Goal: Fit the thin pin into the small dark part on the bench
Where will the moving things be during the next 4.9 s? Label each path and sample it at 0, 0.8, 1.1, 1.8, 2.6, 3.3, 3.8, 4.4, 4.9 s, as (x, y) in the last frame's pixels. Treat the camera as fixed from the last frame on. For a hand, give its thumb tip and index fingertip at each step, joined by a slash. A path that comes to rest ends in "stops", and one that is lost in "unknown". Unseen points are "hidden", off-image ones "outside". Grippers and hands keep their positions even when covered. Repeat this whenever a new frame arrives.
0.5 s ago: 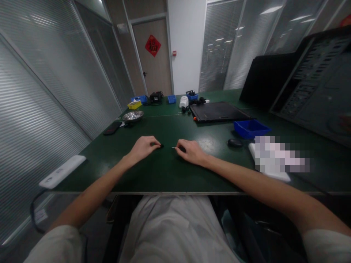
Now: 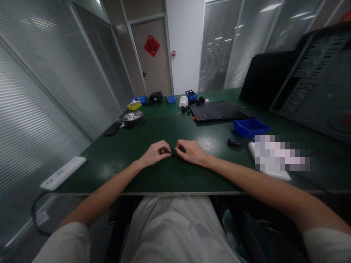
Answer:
small dark part: (168, 152) (170, 152) (170, 150) (171, 152) (172, 152) (172, 150) (167, 148) (169, 150) (133, 140)
left hand: (171, 157)/(171, 153) (170, 153)/(172, 151) (169, 152)/(171, 150) (170, 153)/(172, 152) (171, 154)/(173, 153) (171, 150)/(173, 151) (167, 147)/(169, 148) (168, 152)/(171, 150) (132, 142)/(134, 138)

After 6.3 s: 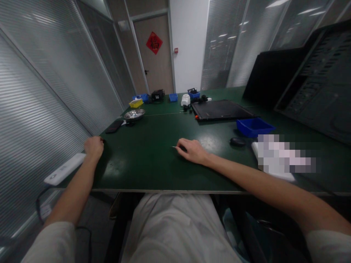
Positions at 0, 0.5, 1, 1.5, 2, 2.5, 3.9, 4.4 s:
small dark part: (104, 142) (133, 146) (172, 152) (171, 151) (171, 150) (172, 149) (174, 149) (171, 147)

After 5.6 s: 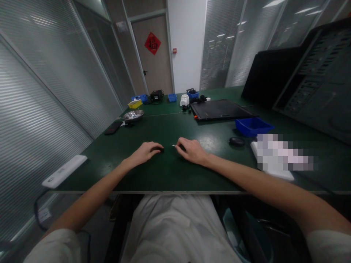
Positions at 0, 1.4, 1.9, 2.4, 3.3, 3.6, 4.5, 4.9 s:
small dark part: (162, 150) (100, 142) (100, 143) (100, 144) (170, 152) (169, 151) (171, 151) (172, 153)
left hand: (159, 151)/(163, 148) (100, 144)/(101, 142) (99, 143)/(98, 144) (100, 143)/(100, 145) (171, 154)/(172, 154) (171, 154)/(170, 150) (169, 152)/(172, 150) (171, 155)/(173, 153)

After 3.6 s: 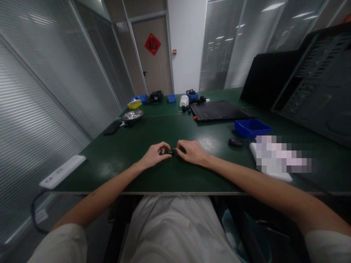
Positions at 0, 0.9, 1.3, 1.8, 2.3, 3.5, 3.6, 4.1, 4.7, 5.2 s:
small dark part: (169, 152) (171, 152) (172, 153) (173, 151) (170, 149) (104, 142) stops
left hand: (171, 155)/(171, 150) (169, 153)/(172, 151) (171, 155)/(173, 154) (171, 153)/(174, 152) (170, 149)/(171, 150) (106, 143)/(106, 141) (102, 143)/(102, 141) stops

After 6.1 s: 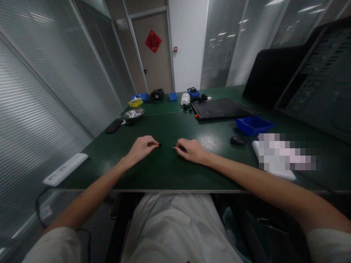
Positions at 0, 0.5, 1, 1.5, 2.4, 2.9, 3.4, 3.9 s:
small dark part: (160, 145) (169, 150) (171, 151) (172, 151) (173, 151) (174, 151) (171, 149) (171, 154)
left hand: (156, 145)/(158, 145) (172, 154)/(171, 151) (170, 152)/(171, 149) (170, 152)/(172, 150) (172, 152)/(174, 150) (172, 152)/(173, 150) (171, 150)/(172, 149) (170, 155)/(171, 153)

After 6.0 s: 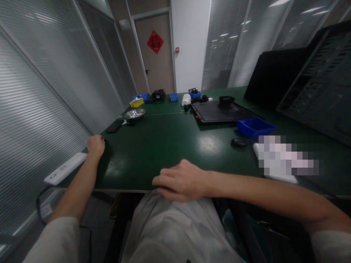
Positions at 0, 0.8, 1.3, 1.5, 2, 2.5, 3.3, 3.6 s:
dark-handled tool with thin metal pin: hidden hidden (207, 246) (193, 195) (182, 153) (186, 152) stops
small dark part: hidden (105, 140) (106, 141) (120, 143) (170, 151) (176, 153) stops

